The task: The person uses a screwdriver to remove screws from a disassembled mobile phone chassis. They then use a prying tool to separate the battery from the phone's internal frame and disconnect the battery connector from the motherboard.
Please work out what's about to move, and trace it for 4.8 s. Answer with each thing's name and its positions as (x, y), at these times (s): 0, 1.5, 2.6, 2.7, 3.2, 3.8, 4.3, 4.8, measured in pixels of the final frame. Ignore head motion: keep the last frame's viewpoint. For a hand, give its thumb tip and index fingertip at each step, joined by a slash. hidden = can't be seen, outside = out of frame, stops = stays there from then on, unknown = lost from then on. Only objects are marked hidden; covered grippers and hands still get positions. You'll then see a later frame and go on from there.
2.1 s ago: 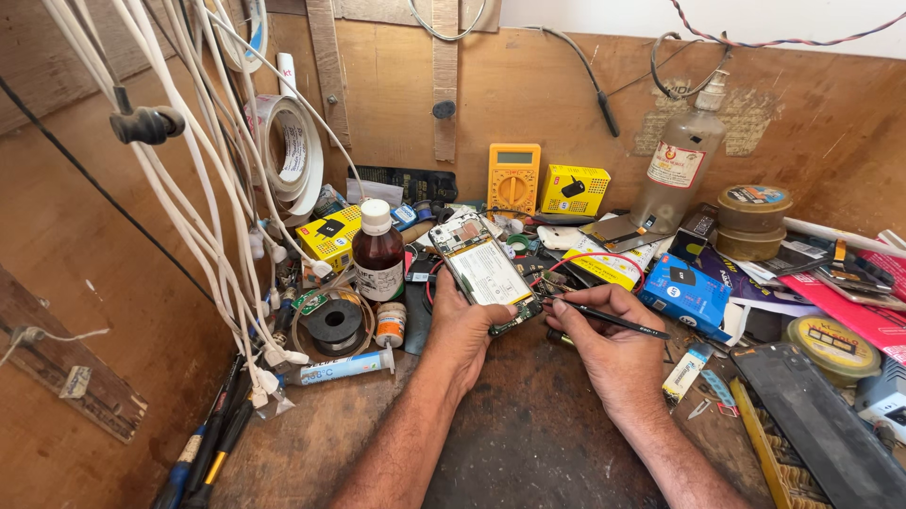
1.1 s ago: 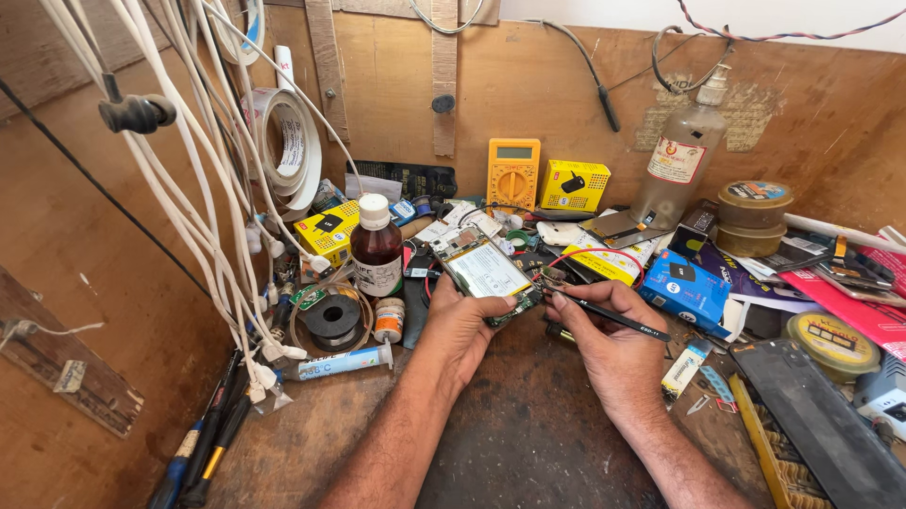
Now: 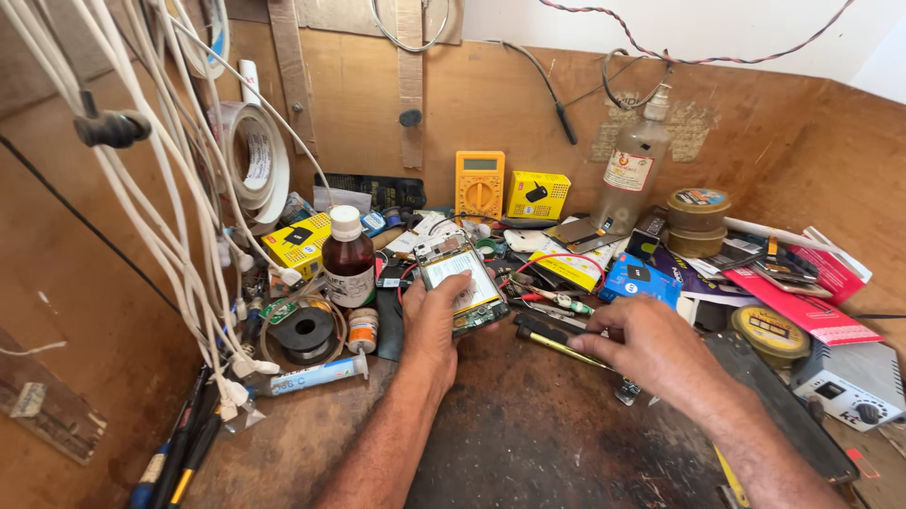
thin metal prying tool: (578, 327) (568, 301) (521, 307) (518, 307) (515, 309) (513, 310) (515, 310) (563, 315)
left hand: (463, 277)/(469, 262) (496, 305)/(461, 263) (496, 312)/(459, 265) (494, 311)/(458, 265) (492, 309)/(460, 268) (490, 309)/(460, 270) (489, 309)/(462, 268) (460, 280)/(460, 262)
right hand: (570, 347)/(595, 341) (569, 295)/(568, 288) (524, 320)/(528, 310) (519, 318)/(523, 306) (518, 323)/(520, 308) (516, 326)/(519, 309) (519, 322)/(521, 307) (551, 318)/(562, 314)

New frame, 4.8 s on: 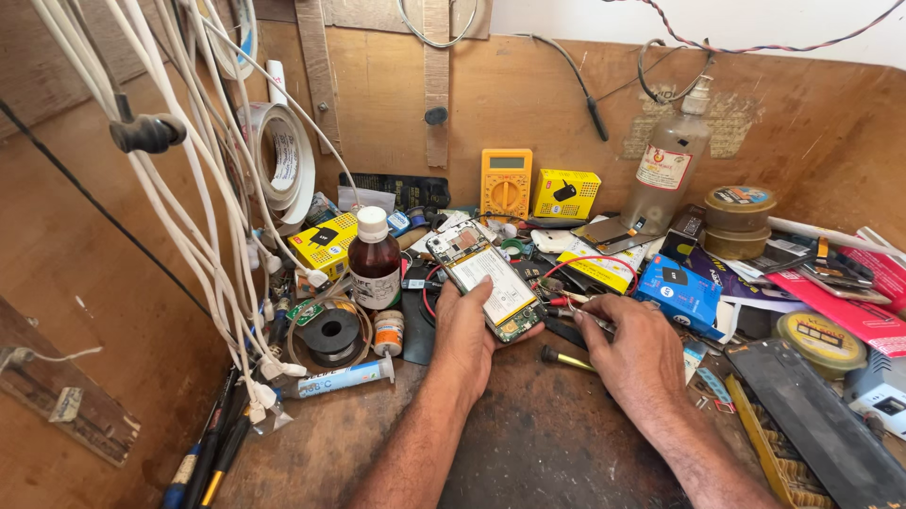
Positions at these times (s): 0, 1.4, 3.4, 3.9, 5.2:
opened phone chassis with battery: (487, 281) (507, 297) (494, 271) (500, 275) (490, 286)
small green circuit board: (520, 324) (531, 329) (560, 324) (568, 332) (562, 334)
left hand: (485, 281)/(484, 262) (510, 296)/(515, 274) (519, 298)/(502, 263) (526, 303)/(510, 264) (512, 305)/(491, 271)
right hand: (579, 321)/(590, 317) (552, 323)/(553, 313) (566, 311)/(568, 305) (568, 309)/(566, 308) (562, 311)/(559, 312)

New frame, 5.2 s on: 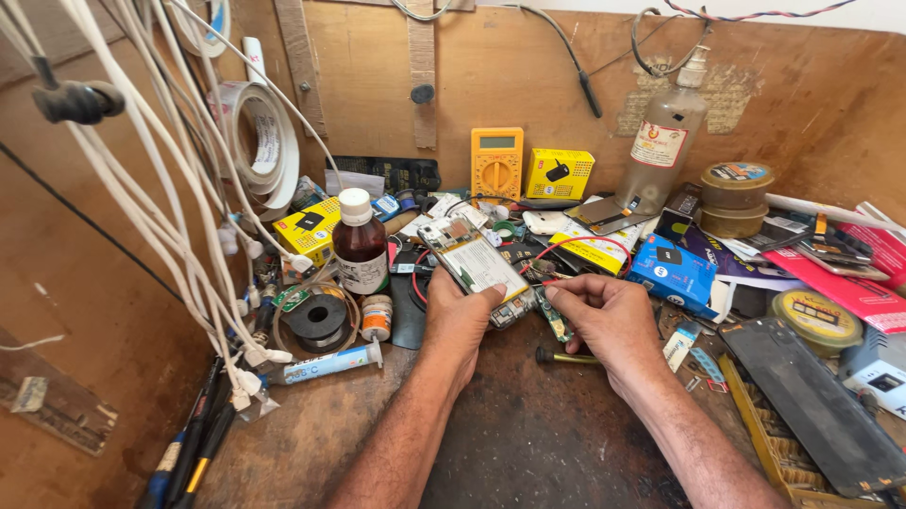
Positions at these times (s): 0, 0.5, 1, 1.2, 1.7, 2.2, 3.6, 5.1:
small green circuit board: (552, 315) (547, 312) (542, 324) (542, 324) (545, 324) (553, 324) (541, 296) (513, 294)
left hand: (501, 288)/(480, 253) (491, 277)/(475, 256) (480, 292)/(450, 258) (478, 298)/(448, 262) (508, 313)/(511, 248) (512, 299)/(530, 248) (519, 293)/(510, 244) (504, 272)/(500, 239)
right hand: (551, 292)/(549, 294) (551, 296)/(546, 290) (544, 306)/(541, 294) (544, 306)/(542, 295) (548, 305)/(546, 291) (552, 304)/(549, 286) (546, 299)/(546, 277) (578, 276)/(580, 251)

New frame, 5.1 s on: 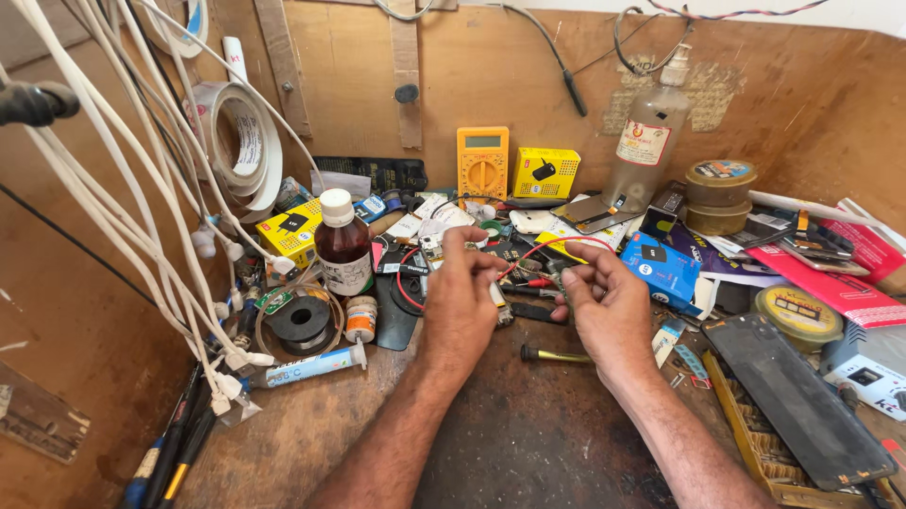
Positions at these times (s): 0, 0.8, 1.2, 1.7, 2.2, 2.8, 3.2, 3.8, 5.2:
small green circuit board: (498, 293) (546, 289) (535, 284) (533, 280) (530, 278) (541, 289) stops
left hand: (489, 272)/(485, 238) (529, 298)/(533, 284) (510, 279)/(513, 259) (506, 274)/(505, 249) (497, 261)/(504, 259) (510, 271)/(513, 277) (511, 273)/(515, 279) (531, 296)/(537, 285) (523, 288)/(534, 283)
right hand: (564, 274)/(565, 249) (573, 267)/(560, 272) (569, 277)/(558, 266) (569, 281)/(561, 268) (566, 277)/(554, 282) (576, 272)/(568, 292) stops

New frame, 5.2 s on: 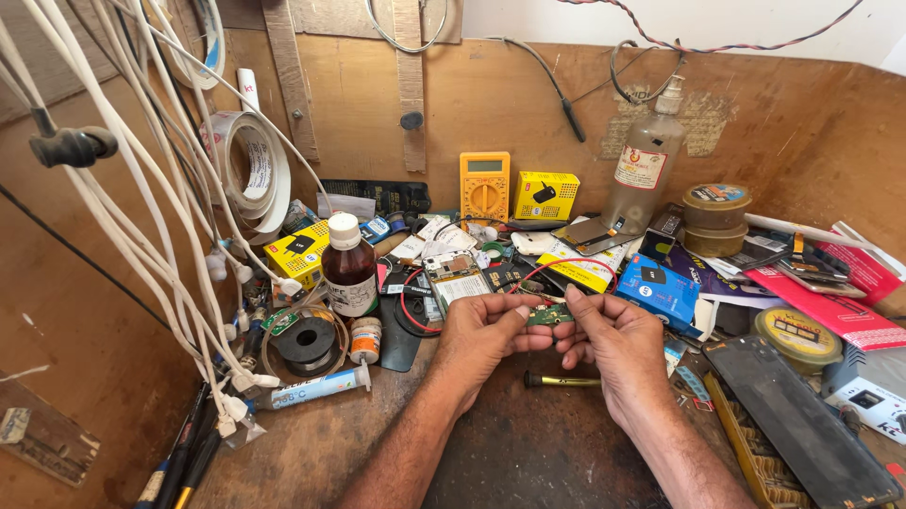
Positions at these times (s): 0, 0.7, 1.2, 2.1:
small green circuit board: (546, 314) (532, 303) (509, 322) hidden
left hand: (527, 308)/(538, 304) (515, 309)/(522, 286) (535, 320)/(529, 306) (556, 307)/(564, 300)
right hand: (576, 294)/(568, 314) (580, 318)/(575, 301) (567, 372)/(573, 359) (614, 333)/(616, 319)

